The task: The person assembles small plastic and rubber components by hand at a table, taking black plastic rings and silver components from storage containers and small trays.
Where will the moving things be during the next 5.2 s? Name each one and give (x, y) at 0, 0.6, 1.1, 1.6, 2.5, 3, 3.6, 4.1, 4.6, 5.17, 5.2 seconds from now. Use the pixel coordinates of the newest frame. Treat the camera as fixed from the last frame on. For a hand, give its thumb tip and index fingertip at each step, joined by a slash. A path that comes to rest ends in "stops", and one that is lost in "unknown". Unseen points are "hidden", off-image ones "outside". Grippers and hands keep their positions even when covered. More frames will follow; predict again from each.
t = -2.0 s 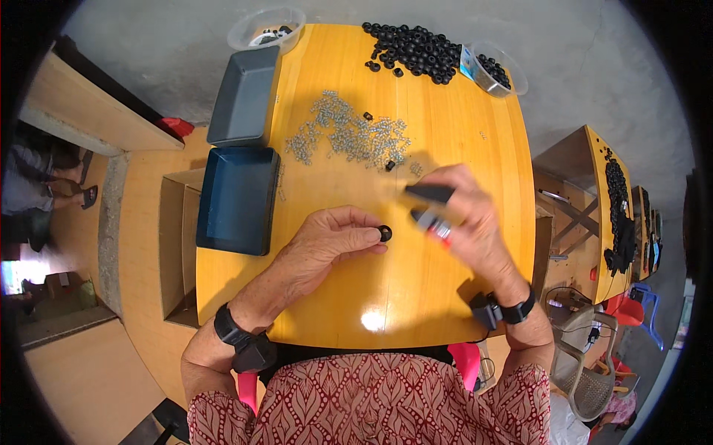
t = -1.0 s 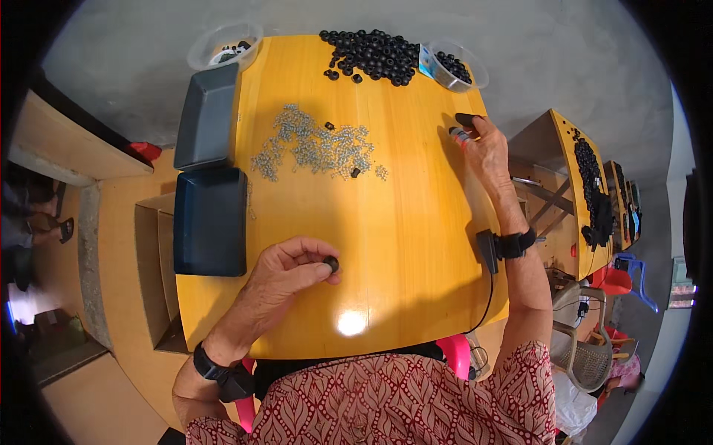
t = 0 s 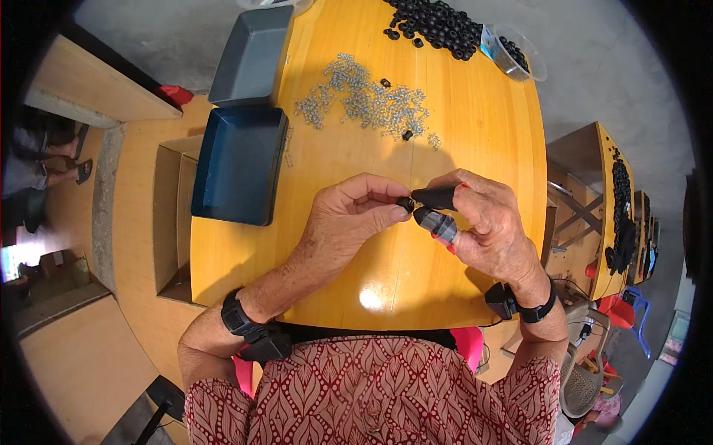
round black plastic shell: (405, 205) (402, 205) (395, 200) (389, 190) (380, 172) (395, 180) (416, 198) (423, 208) (420, 210) stops
small black plastic insert: (407, 135) (407, 135) (406, 134) (405, 134) (390, 175) (406, 186) (434, 203) (437, 208) hidden hidden hidden
left hand: (400, 212)/(405, 193) (399, 215)/(403, 197) (388, 204)/(394, 189) (381, 194)/(387, 180) (378, 178)/(379, 161) (398, 192)/(397, 169) (408, 204)/(418, 184) (410, 208)/(421, 197) (415, 215)/(420, 202) stops
right hand: (428, 222)/(434, 207) (425, 218)/(428, 204) (430, 148)/(425, 135) (423, 145)/(429, 131) (415, 197)/(424, 185) (416, 211)/(423, 185) (443, 217)/(447, 198) (447, 222)/(448, 200) (450, 228)/(457, 215) (449, 229)/(449, 217) (448, 228)/(448, 216)

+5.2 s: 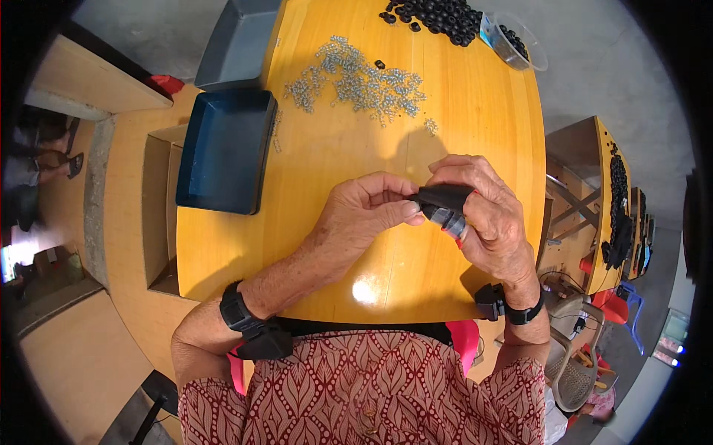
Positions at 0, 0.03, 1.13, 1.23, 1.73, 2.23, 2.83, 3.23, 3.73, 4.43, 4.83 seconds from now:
round black plastic shell: (413, 200) (413, 200) (419, 199) (419, 201) (420, 197) (416, 200) (418, 209) (421, 210) (421, 210) (419, 209) (422, 214)
left hand: (412, 206)/(416, 193) (412, 206)/(416, 193) (412, 205)/(418, 195) (411, 206)/(417, 194) (412, 202)/(420, 190) (407, 196)/(415, 191) (408, 204)/(411, 197) (409, 215)/(407, 208) (413, 214)/(418, 205) stops
right hand: (446, 219)/(447, 206) (446, 218)/(446, 205) (430, 215)/(434, 194) (431, 217)/(440, 203) (419, 218)/(431, 190) (425, 217)/(437, 197) (429, 222)/(443, 212) (429, 220)/(441, 212) (425, 226)/(438, 202) (417, 233)/(432, 199) (424, 226)/(442, 213)

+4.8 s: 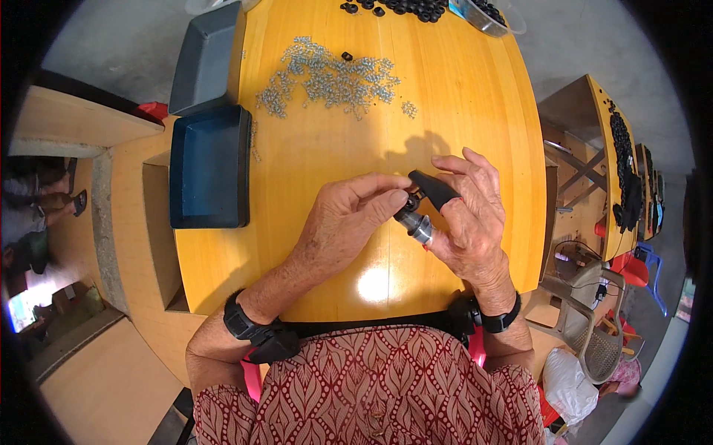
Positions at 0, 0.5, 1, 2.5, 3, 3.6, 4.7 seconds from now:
round black plastic shell: (411, 202) (409, 206) (416, 207) hidden hidden (396, 183) (163, 179)
left hand: (401, 199)/(406, 193) (400, 205)/(402, 201) (407, 211)/(411, 207) (392, 162)/(414, 154) (402, 169)/(420, 167) (357, 181)/(377, 173) (157, 190)/(157, 171)
right hand: (416, 214)/(432, 198) (417, 223)/(427, 205) (407, 220)/(421, 191) (395, 223)/(398, 205) (390, 234)/(387, 212) (391, 196)/(398, 168) (382, 167)/(388, 157)

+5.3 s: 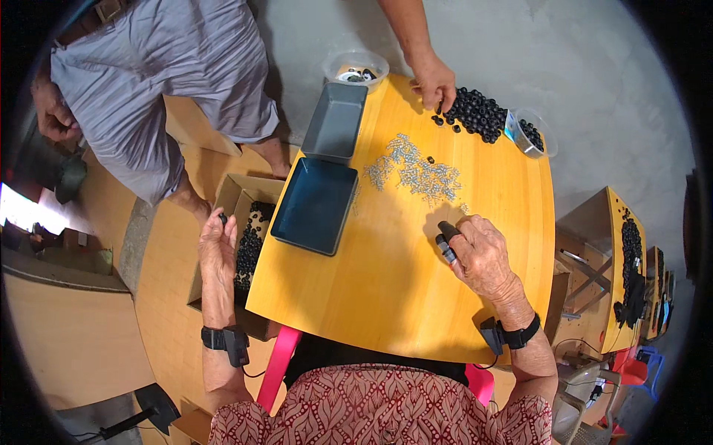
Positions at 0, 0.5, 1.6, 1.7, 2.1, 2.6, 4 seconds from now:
left hand: (217, 218)/(218, 209) (217, 226)/(218, 219) (232, 245)/(230, 243) (233, 246)/(231, 242) (233, 251)/(229, 245) (225, 228)/(226, 223) (326, 257)/(334, 246)
right hand: (454, 253)/(454, 241) (449, 252)/(453, 245) (485, 168)/(486, 156) (480, 156)/(482, 144) (450, 131)/(451, 118) (457, 142)/(455, 127) (475, 185)/(474, 173)

